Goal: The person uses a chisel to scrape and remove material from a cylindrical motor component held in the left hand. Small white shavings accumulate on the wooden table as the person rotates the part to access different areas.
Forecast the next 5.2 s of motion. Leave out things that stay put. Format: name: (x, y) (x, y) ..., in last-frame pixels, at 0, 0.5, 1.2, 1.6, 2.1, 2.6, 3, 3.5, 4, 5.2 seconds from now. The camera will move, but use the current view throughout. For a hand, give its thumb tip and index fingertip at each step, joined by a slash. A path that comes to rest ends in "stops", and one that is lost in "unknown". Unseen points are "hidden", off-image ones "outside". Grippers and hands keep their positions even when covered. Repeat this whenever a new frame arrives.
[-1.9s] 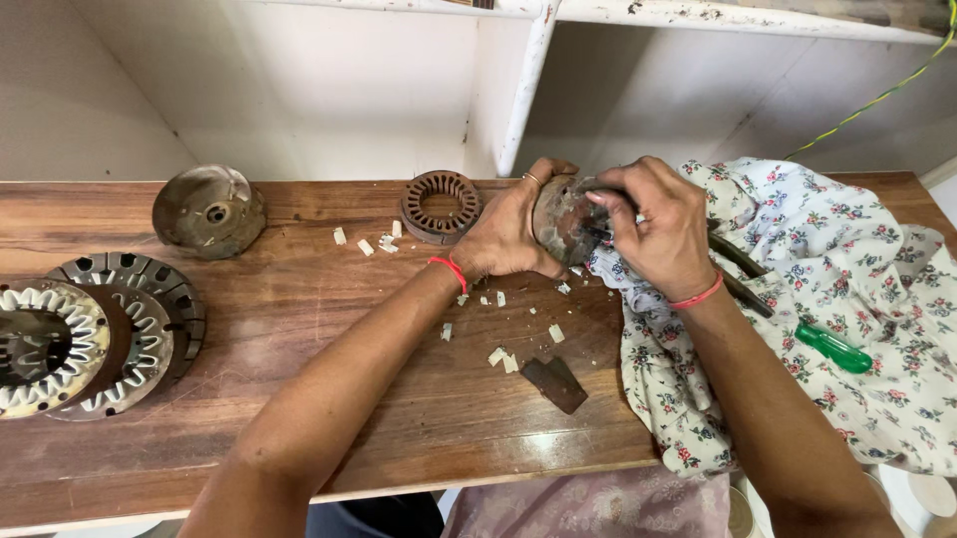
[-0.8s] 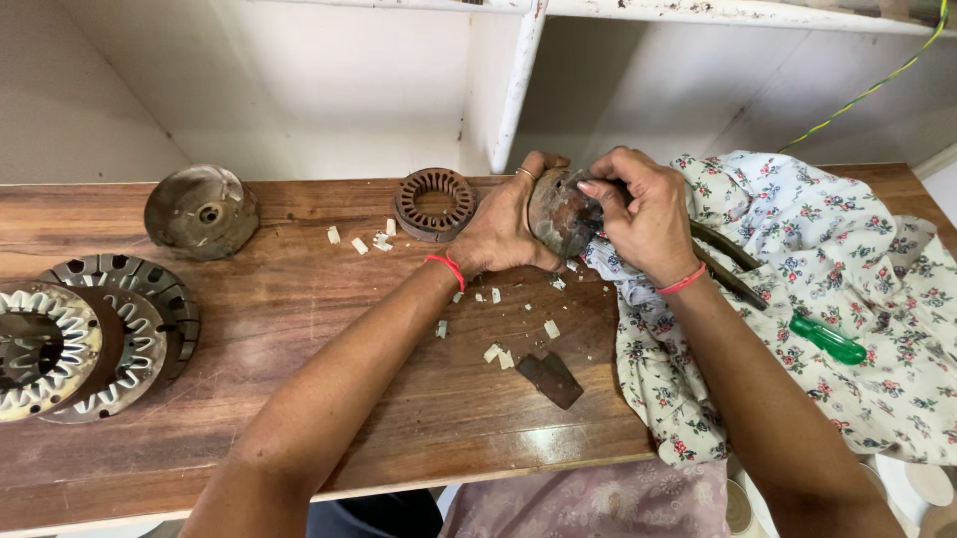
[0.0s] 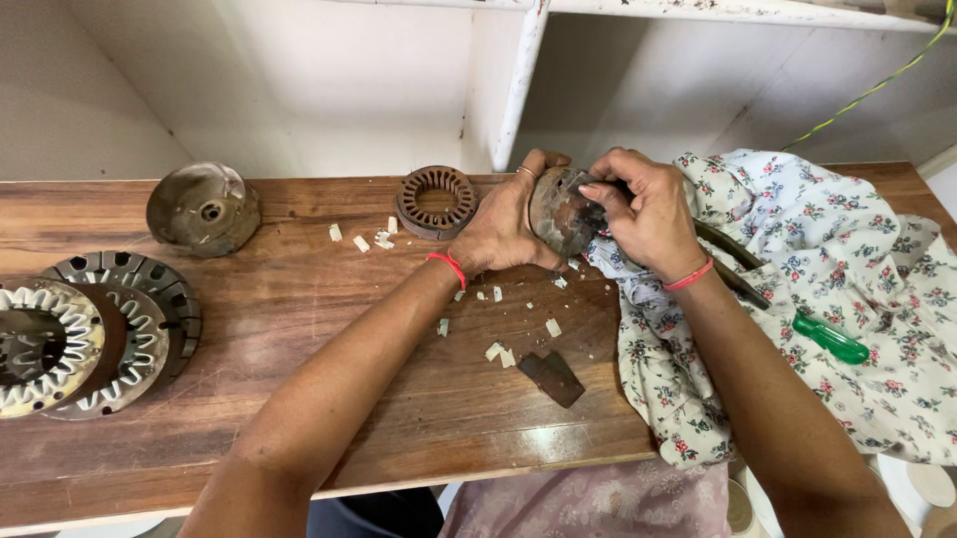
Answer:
flat metal chisel blade: (610, 188) (606, 194) (603, 190) (599, 203) (593, 192) (602, 213) (589, 204) (576, 209) (572, 213) (576, 222)
left hand: (563, 270)/(565, 163) (561, 271)/(563, 164) (559, 276)/(559, 168) (557, 276)/(562, 169) (560, 267)/(548, 159) (567, 259)/(543, 151) (553, 257)/(545, 148) (548, 241)/(549, 150) (548, 238)/(547, 152) (540, 237)/(545, 151)
right hand: (586, 189)/(589, 186) (579, 197)/(584, 189) (582, 194)/(585, 183) (574, 209)/(576, 198) (570, 199)/(575, 186) (586, 214)/(596, 209) (585, 212)/(588, 177) (575, 210)/(575, 203) (578, 212)/(576, 206) (567, 220)/(573, 216)

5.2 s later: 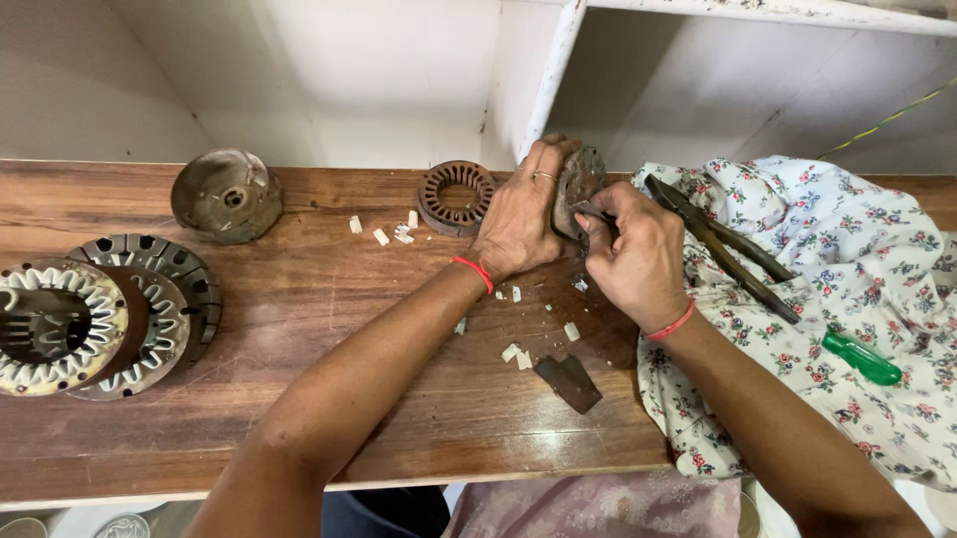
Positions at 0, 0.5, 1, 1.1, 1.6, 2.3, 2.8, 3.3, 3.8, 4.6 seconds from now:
flat metal chisel blade: (601, 217) (600, 218) (607, 220) (609, 216) (617, 206) (632, 201) (634, 200) (625, 210) stops
left hand: (562, 231)/(572, 143) (565, 234)/(571, 140) (573, 244)/(583, 134) (571, 246)/(581, 134) (579, 244)/(580, 134) (580, 254)/(563, 149) (588, 241)/(555, 132) (576, 243)/(562, 136) (573, 245)/(561, 141) (576, 245)/(559, 133)
right hand: (592, 214)/(598, 210) (592, 216)/(597, 211) (589, 238)/(613, 233) (591, 234)/(606, 228) (596, 224)/(619, 223) (610, 205)/(635, 183) (601, 215)/(617, 180) (607, 211)/(610, 205) (609, 205)/(614, 205) (623, 201)/(627, 203)

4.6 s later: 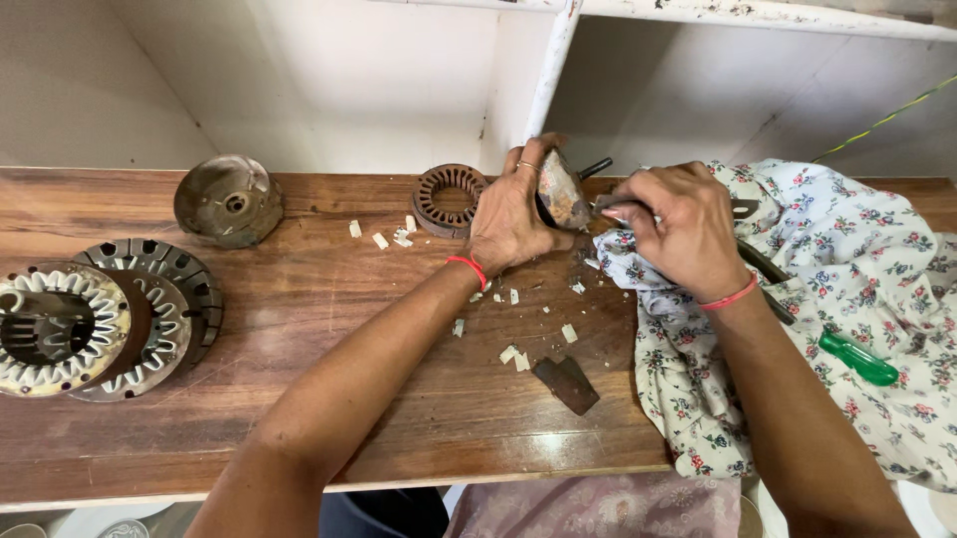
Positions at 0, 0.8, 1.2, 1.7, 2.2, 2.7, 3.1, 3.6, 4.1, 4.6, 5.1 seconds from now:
flat metal chisel blade: (625, 205) (615, 217) (602, 214) (619, 213) (608, 212) (695, 209) (641, 193) (620, 212) (616, 211) (601, 211) (641, 191)
left hand: (574, 245)/(556, 134) (578, 241)/(541, 145) (581, 239)/(538, 148) (579, 245)/(543, 146) (573, 249)/(535, 145) (578, 242)/(549, 140) (582, 243)/(550, 142) (581, 245)/(548, 143) (578, 246)/(549, 140) (580, 238)/(555, 143) (580, 242)/(566, 142)
right hand: (620, 200)/(624, 202) (616, 216)/(613, 219) (603, 212)/(602, 216) (597, 200)/(608, 199) (602, 209)/(606, 214) (602, 222)/(594, 223) (621, 199)/(632, 183) (603, 214)/(614, 202) (601, 214)/(609, 204) (595, 217)/(598, 206) (621, 201)/(631, 183)

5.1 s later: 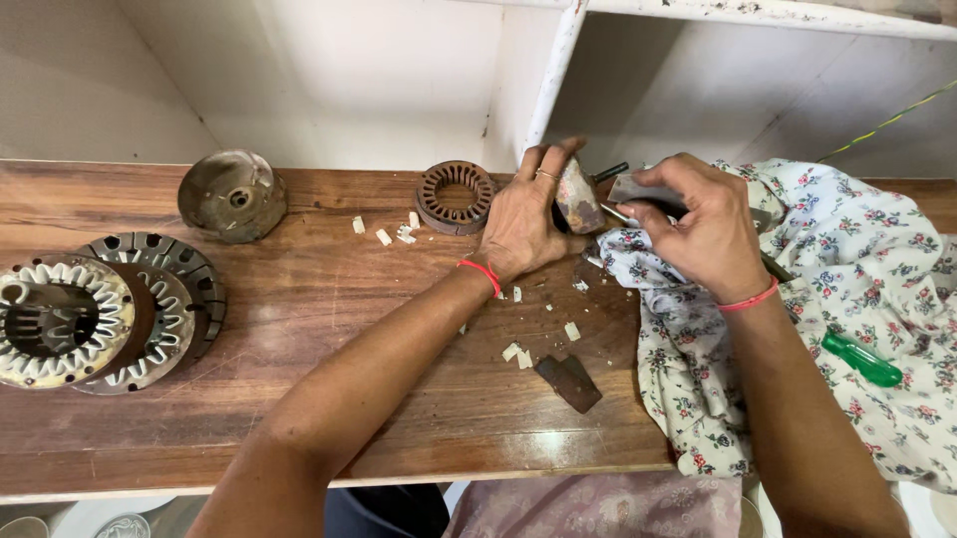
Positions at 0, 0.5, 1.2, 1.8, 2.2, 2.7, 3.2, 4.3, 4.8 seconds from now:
flat metal chisel blade: (649, 193) (625, 213) (609, 210) (604, 211) (629, 204) (627, 195) (630, 203) (651, 184) (660, 187)
left hand: (586, 244)/(573, 143) (589, 247)/(557, 144) (588, 251)/(566, 143) (589, 248)/(560, 148) (603, 255)/(585, 149) (591, 228)/(540, 146) (586, 227)/(548, 161) (606, 234)/(564, 141) (609, 247)/(565, 156)
right hand: (628, 203)/(639, 184) (618, 222)/(621, 204) (612, 226)/(605, 211) (604, 226)/(597, 211) (600, 213)/(611, 195) (615, 209)/(611, 171) (616, 217)/(620, 193) (626, 201)/(635, 174) (631, 199)/(643, 172)

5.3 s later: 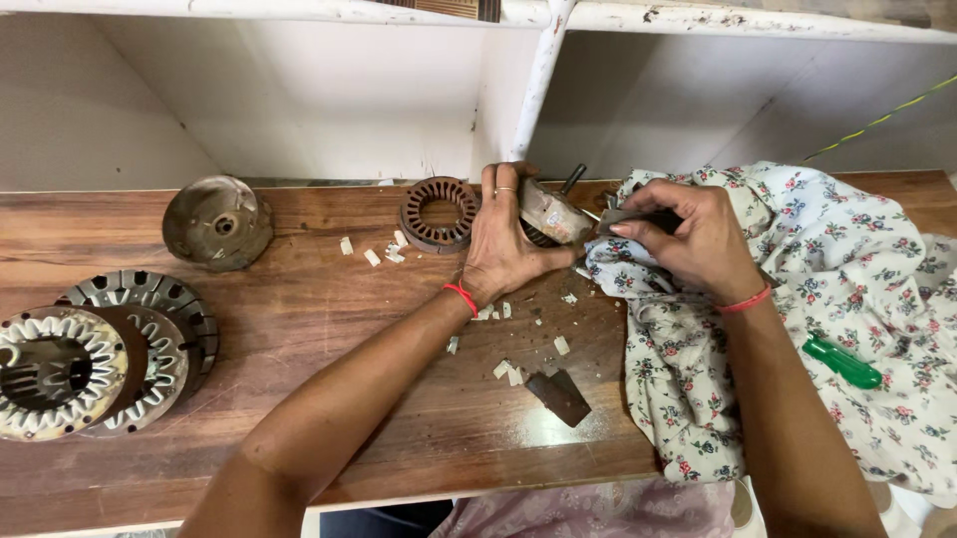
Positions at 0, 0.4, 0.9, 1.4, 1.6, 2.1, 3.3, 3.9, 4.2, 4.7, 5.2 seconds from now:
flat metal chisel blade: (639, 220) (626, 229) (626, 225) (628, 224) (626, 228) (628, 225) (615, 220) (606, 232) (604, 239) (607, 237) (607, 232)
right hand: (617, 229)/(619, 213) (612, 237)/(614, 227) (602, 232)/(610, 223) (602, 230)/(609, 225) (600, 232)/(611, 226) (596, 232)/(605, 229) (592, 223)/(602, 213) (589, 239)/(604, 228) (589, 232)/(608, 229) stops

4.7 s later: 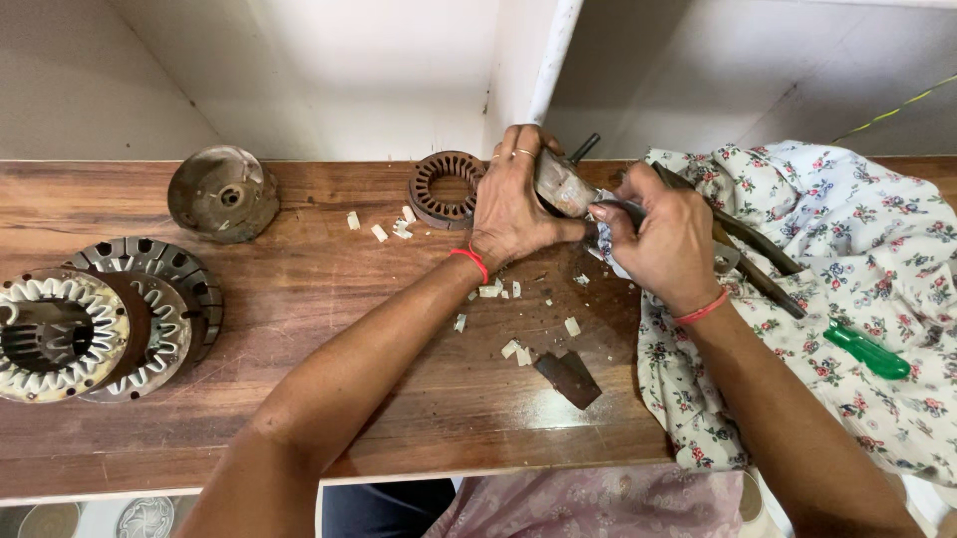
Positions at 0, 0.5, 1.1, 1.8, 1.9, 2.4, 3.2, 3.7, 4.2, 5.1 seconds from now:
flat metal chisel blade: (624, 209) (624, 202) (625, 202) (628, 206) (627, 207) (628, 205) (628, 209) (630, 208) (641, 183) (638, 194)
left hand: (580, 227)/(549, 145) (578, 228)/(549, 147) (578, 228)/(548, 144) (579, 228)/(550, 148) (579, 227)/(550, 148) (580, 225)/(546, 145) (578, 226)/(549, 145) (580, 225)/(548, 144) (590, 224)/(556, 141) (584, 228)/(550, 119)
right hand: (611, 207)/(624, 202) (606, 201)/(621, 197) (610, 199)/(620, 197) (607, 201)/(622, 202) (608, 202)/(621, 201) (606, 204)/(621, 199) (614, 201)/(626, 205) (607, 199)/(623, 204) (624, 187)/(639, 171) (619, 194)/(624, 199)

